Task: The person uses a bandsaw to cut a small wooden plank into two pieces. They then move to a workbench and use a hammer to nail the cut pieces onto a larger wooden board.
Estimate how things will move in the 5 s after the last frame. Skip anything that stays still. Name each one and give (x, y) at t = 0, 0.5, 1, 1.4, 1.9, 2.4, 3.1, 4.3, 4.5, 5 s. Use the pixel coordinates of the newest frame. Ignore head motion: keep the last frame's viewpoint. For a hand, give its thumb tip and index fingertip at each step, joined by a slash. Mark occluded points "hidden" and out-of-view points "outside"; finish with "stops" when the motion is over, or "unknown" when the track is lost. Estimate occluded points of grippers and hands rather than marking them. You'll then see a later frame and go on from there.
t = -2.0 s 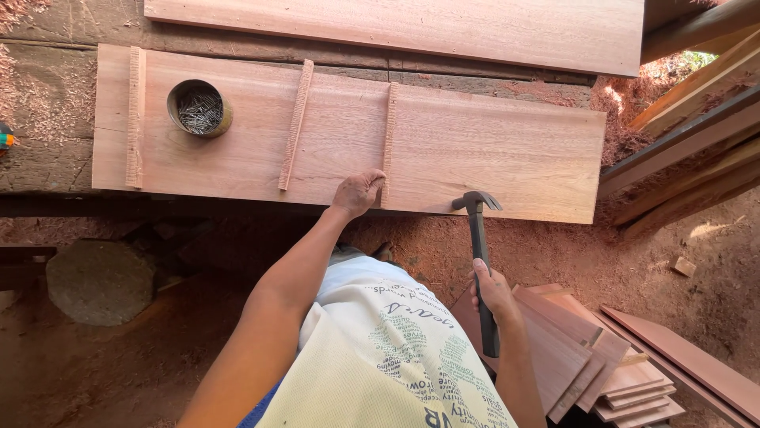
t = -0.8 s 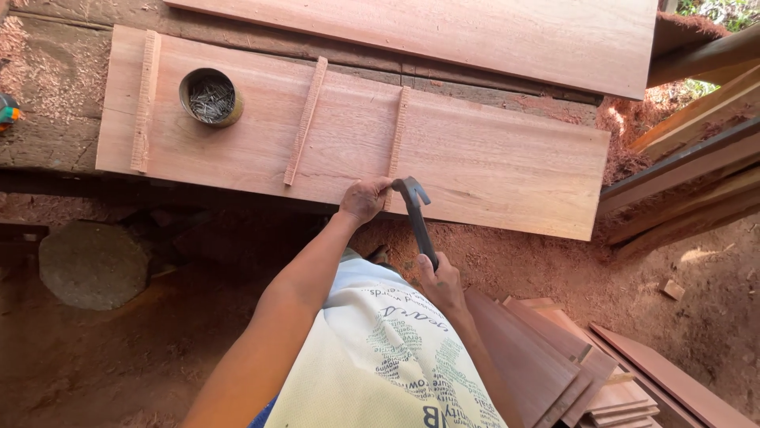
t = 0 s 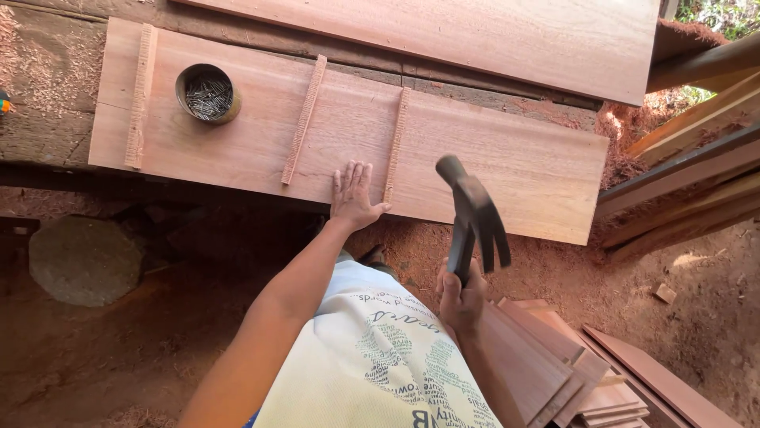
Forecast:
black claw hammer: (467, 226) (455, 232) (459, 243) (454, 223) (411, 218) (424, 231) (433, 254) (427, 250) (430, 249) (423, 253)
narrow wooden strip: (304, 120) (304, 120) (304, 120) (304, 120) (304, 120) (304, 120) (297, 122) (278, 102) (171, 77) (250, 109)
tin can of nails: (208, 94) (208, 94) (208, 94) (208, 94) (208, 94) (208, 94) (208, 94) (208, 94) (208, 94) (278, 125)
left hand: (389, 207)/(366, 162) (388, 206)/(366, 162) (389, 204)/(367, 160) (389, 203)/(366, 159) (386, 205)/(365, 161) (385, 213)/(364, 173) (303, 167)/(290, 145) (278, 146)/(276, 131) (207, 107)/(192, 112) (262, 136)/(254, 135)
right hand: (446, 269)/(442, 266) (434, 270)/(430, 269) (439, 264)/(435, 261) (434, 260)/(431, 261) (416, 243)/(420, 251) (426, 260)/(432, 270) (428, 278)/(431, 293) (427, 326)/(422, 345) (421, 276)/(413, 296) (414, 277)/(411, 291)

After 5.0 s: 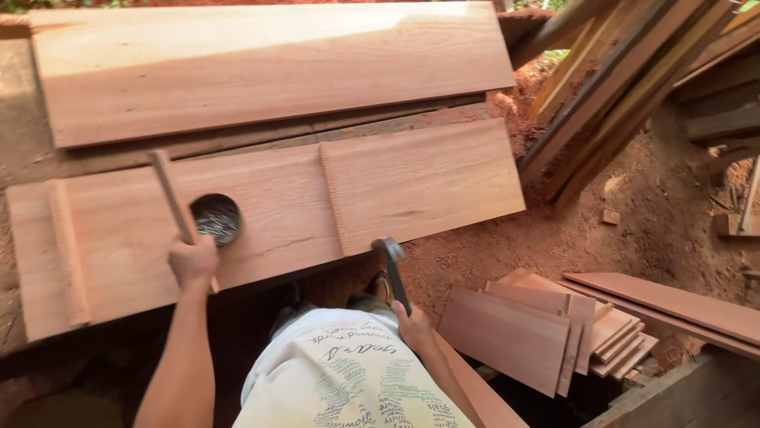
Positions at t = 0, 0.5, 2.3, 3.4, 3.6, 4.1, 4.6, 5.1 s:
black claw hammer: (394, 276) (472, 253) (494, 192) (492, 196) (501, 195) (512, 193) (517, 193) (518, 195)
narrow wooden strip: (183, 219) (380, 185) (293, 219) (427, 164) (435, 158) stops
tin can of nails: (215, 220) (387, 196) (330, 197) stops
long wooden board with cross strips: (291, 210) (291, 210) (261, 219) (249, 212) stops
left hand: (203, 236)/(195, 239) (380, 204)/(364, 207) (298, 242)/(286, 242) (435, 179)/(418, 170) (442, 175)/(422, 163) stops
right hand: (396, 300)/(399, 314) (474, 288)/(476, 292) (491, 192)/(490, 197) (489, 221)/(491, 224) (500, 221)/(502, 223) (513, 215)/(514, 217) stops

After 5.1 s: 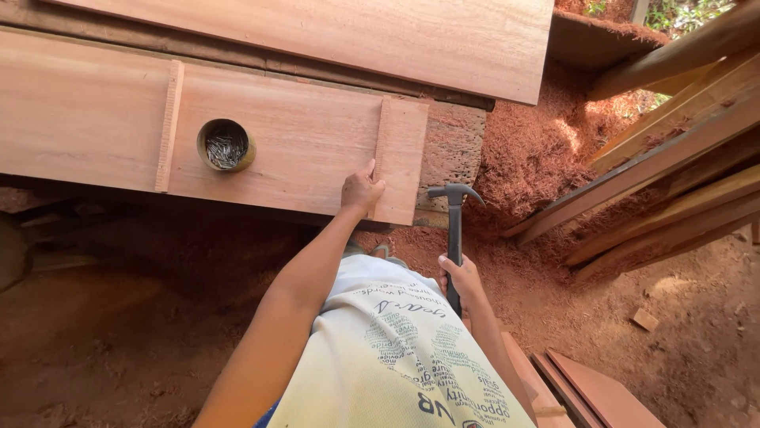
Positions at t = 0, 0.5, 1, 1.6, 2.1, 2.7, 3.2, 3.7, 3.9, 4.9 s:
small steel nail: hidden hidden hidden hidden hidden hidden (364, 134) (374, 120) (375, 119) (375, 126)
left hand: (383, 180)/(371, 157) (383, 182)/(373, 158) (347, 171)/(335, 156) (232, 144)/(232, 138) (230, 141)/(228, 139) (283, 138)/(287, 137) (365, 133)/(367, 133) (376, 120)/(375, 117) stops
right hand: (440, 257)/(443, 260) (434, 256)/(436, 256) (434, 257)/(436, 257) (426, 255)/(429, 255) (425, 253)/(429, 256) (425, 255)/(427, 256) (424, 253)/(427, 255) (436, 257)/(440, 259) (440, 256)/(443, 257) (444, 256)/(446, 255)

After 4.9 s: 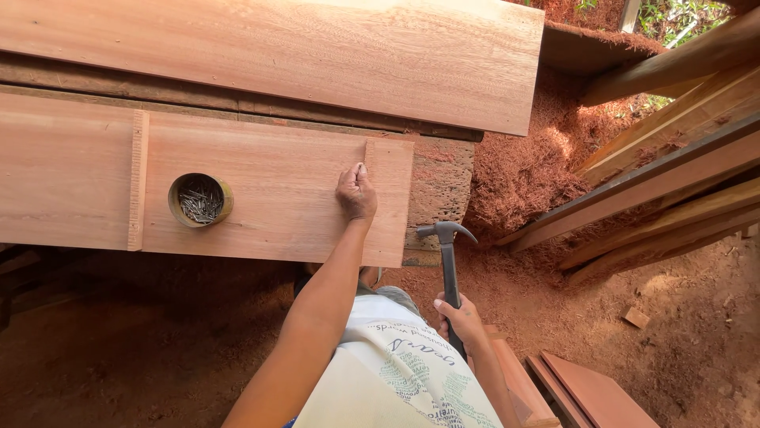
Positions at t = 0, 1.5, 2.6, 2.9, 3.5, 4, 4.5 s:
black claw hammer: (449, 272) (428, 237) (453, 207) (399, 202) (409, 191) (423, 199) (397, 212)
left hand: (362, 165)/(361, 162) (365, 168)/(365, 164) (363, 199)/(346, 178) stops
right hand: (437, 303)/(439, 300) (423, 265)/(430, 261) (422, 256)/(427, 249) (402, 232)/(412, 232) (401, 227)/(411, 230) (407, 236)/(416, 239) (398, 233)/(408, 235)

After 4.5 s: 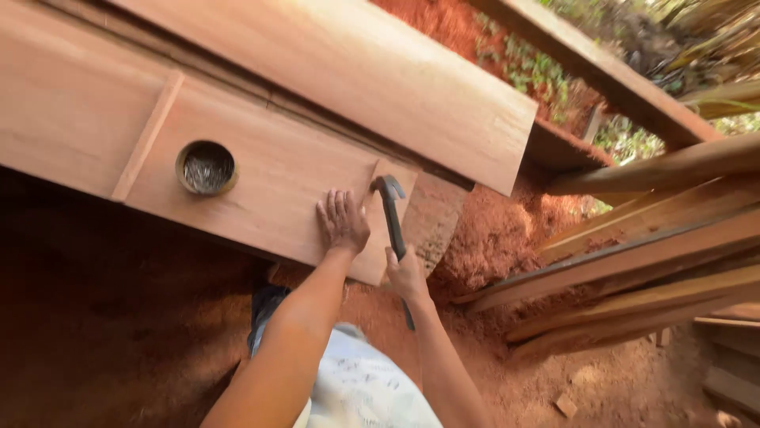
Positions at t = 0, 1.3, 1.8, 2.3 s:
black claw hammer: (394, 229) (400, 315) (398, 315) (399, 325)
left hand: (363, 211)/(348, 189) (213, 177)/(217, 178) (211, 177)/(213, 177) (202, 162)/(208, 157)
right hand: (392, 248)/(398, 254) (379, 330)/(380, 345) stops

